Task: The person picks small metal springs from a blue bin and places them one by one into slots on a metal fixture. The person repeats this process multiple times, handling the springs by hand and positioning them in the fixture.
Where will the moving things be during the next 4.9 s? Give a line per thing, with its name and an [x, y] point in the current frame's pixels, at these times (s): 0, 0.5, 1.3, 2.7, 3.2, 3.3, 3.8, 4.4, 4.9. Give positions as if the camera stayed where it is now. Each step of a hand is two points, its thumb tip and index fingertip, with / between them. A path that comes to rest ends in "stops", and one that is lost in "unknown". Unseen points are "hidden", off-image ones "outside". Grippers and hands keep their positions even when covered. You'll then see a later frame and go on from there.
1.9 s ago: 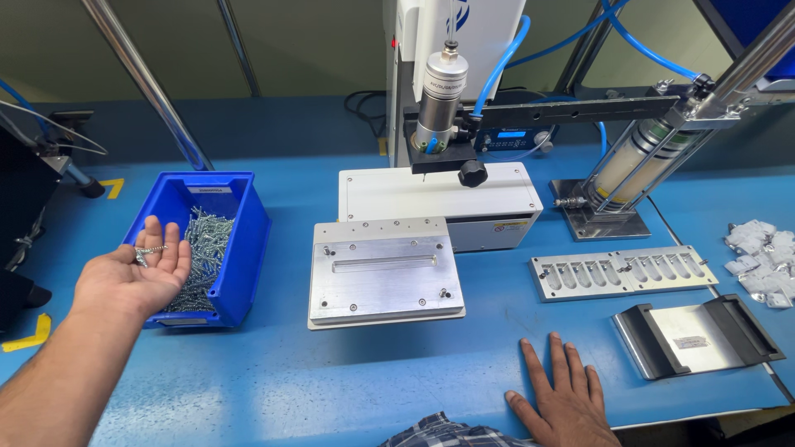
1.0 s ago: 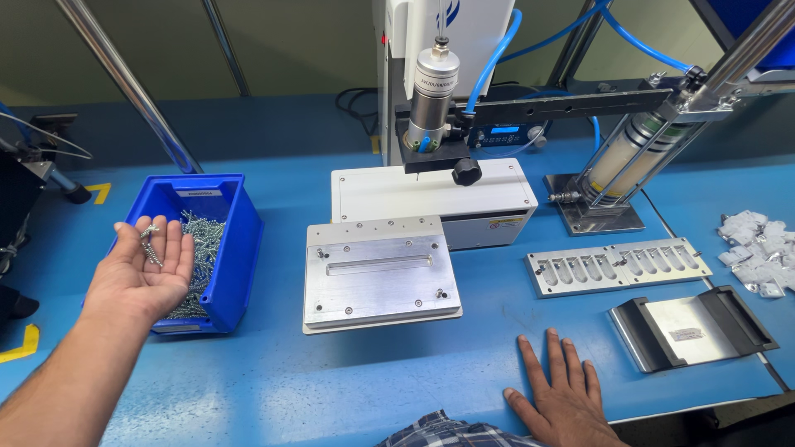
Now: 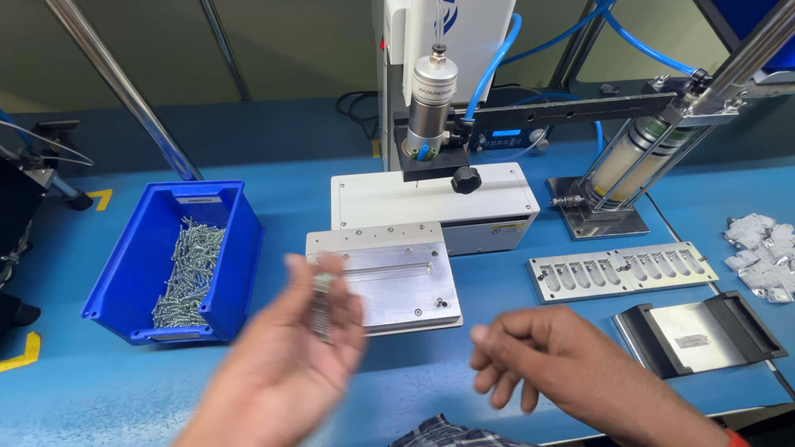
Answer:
handful of small metal springs: [320, 307] [418, 328] [422, 330] hidden hidden hidden hidden [346, 441] [405, 416]
metal fixture plate with white parts: hidden hidden [725, 337] [360, 276] [361, 286] [382, 277] stops
empty five-slot metal fixture plate: [579, 276] [579, 276] [579, 276] [579, 276] [579, 276] [579, 276] [579, 276] [595, 275] [664, 266]
left hand: [295, 262]/[324, 270] [405, 278]/[421, 280] [408, 286]/[436, 282] [286, 382]/[301, 374] [326, 366]/[320, 312] [335, 370]/[333, 318] [304, 420]/[332, 417] [342, 401]/[362, 394] [400, 370]/[415, 371]
right hand: [483, 330]/[487, 368] [433, 294]/[429, 356] [434, 372]/[455, 350] [360, 325]/[344, 242] [381, 342]/[360, 249] [434, 339]/[405, 240] [494, 88]/[478, 100] [513, 290]/[523, 249] [609, 257]/[607, 233]

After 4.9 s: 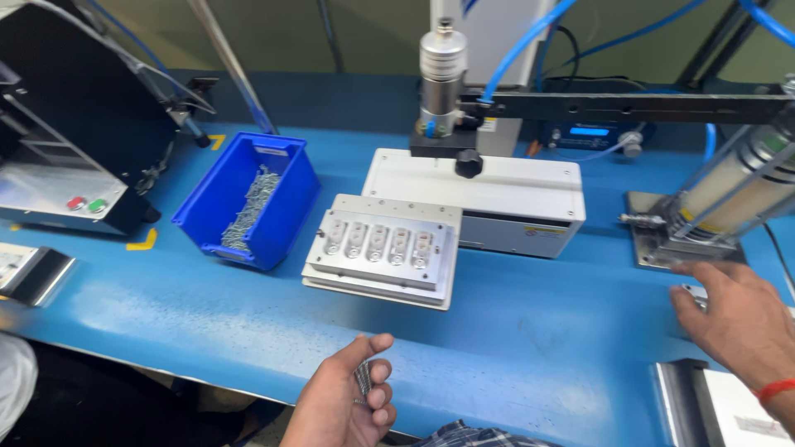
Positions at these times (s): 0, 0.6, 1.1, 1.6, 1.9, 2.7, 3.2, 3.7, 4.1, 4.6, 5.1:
handful of small metal springs: [363, 380] [397, 386] [378, 376] [299, 337] [265, 337] hidden hidden [386, 286] [377, 289] [367, 293] hidden
left hand: [369, 338]/[388, 344] [395, 335]/[425, 349] [381, 330]/[413, 335] [316, 307]/[339, 317] [278, 289]/[309, 295] [315, 305]/[314, 314] [433, 288]/[422, 305] [440, 264]/[431, 301] [431, 224]/[439, 278] [386, 246]/[401, 274] [373, 253]/[396, 281]
right hand: [669, 291]/[679, 262] outside/[733, 342] [631, 232]/[590, 367] [423, 252]/[378, 348] [371, 277]/[336, 340] [355, 288]/[350, 308] [468, 283]/[467, 301] [475, 267]/[469, 286] [484, 249]/[475, 255] [468, 226]/[479, 214] [471, 231]/[479, 216]

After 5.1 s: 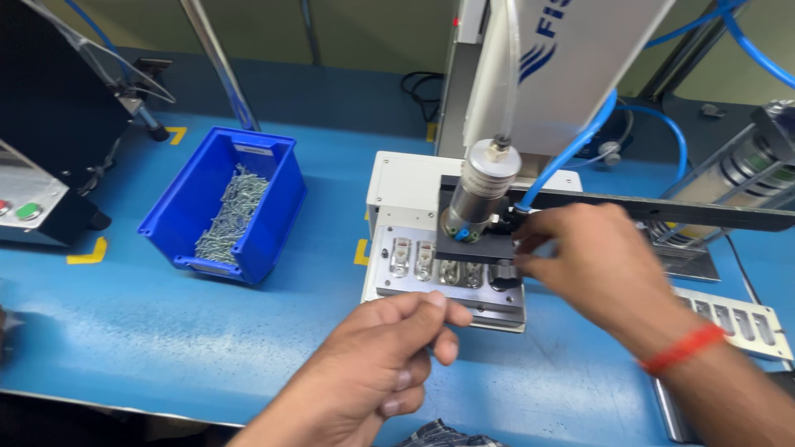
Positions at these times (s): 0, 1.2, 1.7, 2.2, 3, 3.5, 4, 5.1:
handful of small metal springs: hidden [402, 361] [432, 313] [432, 283] [357, 323] [382, 305] [395, 312] [278, 291]
left hand: [438, 295]/[462, 325] [408, 328]/[421, 316] [427, 285]/[442, 257] [439, 281]/[451, 241] [364, 315]/[384, 287] [383, 312]/[396, 282] [395, 320]/[415, 278] [271, 306]/[290, 289]
right hand: [520, 258]/[523, 239] [519, 260]/[515, 246] [484, 319]/[482, 275] [506, 310]/[506, 277] [523, 266]/[524, 254] [543, 262]/[545, 234] [424, 326]/[419, 309] [348, 266]/[355, 242]

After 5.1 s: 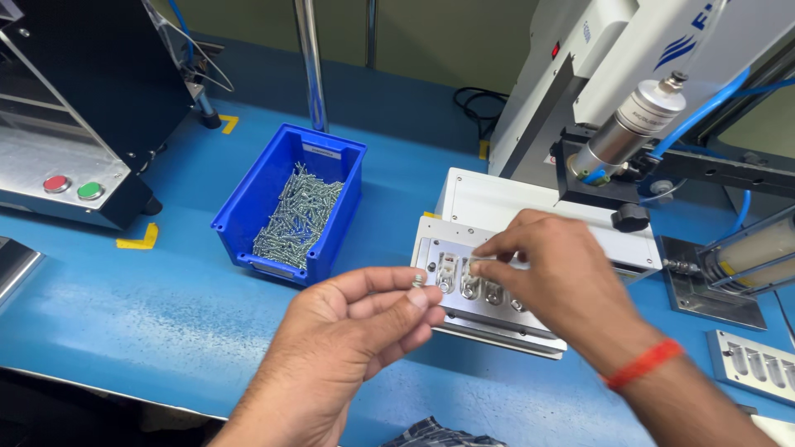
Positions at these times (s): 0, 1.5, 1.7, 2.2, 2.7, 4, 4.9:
handful of small metal springs: [417, 284] [358, 350] [348, 352] [303, 373] hidden [279, 214] [283, 219]
metal fixture plate with white parts: [492, 286] [496, 281] [493, 283] [333, 197] [303, 168] stops
left hand: [421, 298]/[420, 284] [370, 307]/[380, 309] [360, 307]/[373, 317] [303, 335]/[327, 326] [239, 331]/[264, 315] [261, 205]/[264, 205] [286, 213]/[285, 204]
right hand: [473, 268]/[476, 246] [468, 326]/[476, 235] [491, 333]/[490, 245] [314, 241]/[339, 190] [283, 201]/[308, 163] [561, 437]/[565, 432] outside

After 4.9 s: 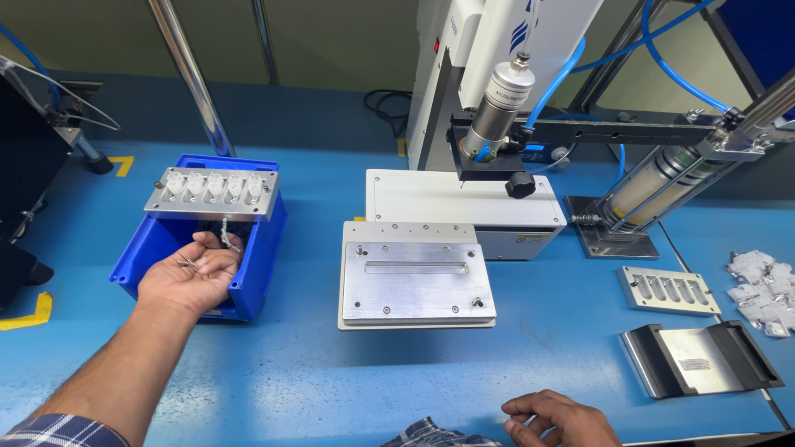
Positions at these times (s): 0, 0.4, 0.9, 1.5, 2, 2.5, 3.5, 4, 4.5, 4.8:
handful of small metal springs: [199, 257] [190, 266] [260, 412] [184, 394] [222, 358] hidden hidden hidden hidden hidden
empty five-slot metal fixture plate: hidden hidden [168, 387] [168, 387] [517, 319] [602, 298] [598, 293] stops
left hand: [202, 250]/[197, 241] [181, 255]/[199, 234] [240, 384]/[268, 364] [141, 384]/[205, 320] [207, 312]/[243, 305] [236, 247]/[247, 260] [233, 261]/[229, 268] [231, 277]/[225, 266] [226, 263]/[221, 264] [237, 266]/[230, 265]
right hand: [509, 421]/[511, 411] [505, 421]/[508, 411] [471, 427]/[445, 408] outside/[283, 406] [560, 348]/[552, 311] [561, 350]/[572, 314] [501, 412]/[527, 347] stops

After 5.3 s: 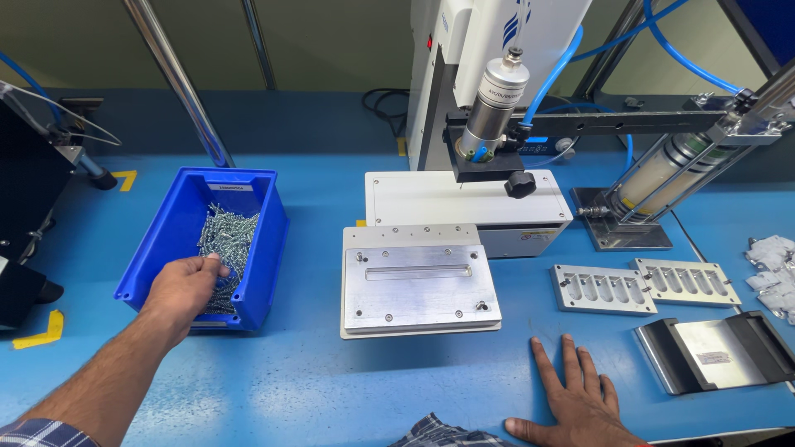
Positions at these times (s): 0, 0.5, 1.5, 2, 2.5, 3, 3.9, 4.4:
handful of small metal springs: hidden hidden hidden [264, 416] [275, 417] [289, 417] hidden hidden
metal fixture plate with white parts: hidden hidden [735, 357] [735, 357] [691, 306] [424, 281] [418, 278] [418, 278]
left hand: [216, 257]/[229, 277] [240, 268]/[235, 282] [197, 250]/[210, 260] [250, 400]/[260, 405] [287, 386]/[299, 429] [283, 377]/[313, 360] [347, 364]/[339, 298] [367, 391]/[337, 333]
right hand: [512, 419]/[536, 350] [511, 418]/[536, 347] [506, 422]/[534, 349] [741, 396]/[691, 316] [666, 341]/[653, 255] [432, 330]/[408, 246] [483, 302]/[475, 232] [521, 238]/[521, 211]

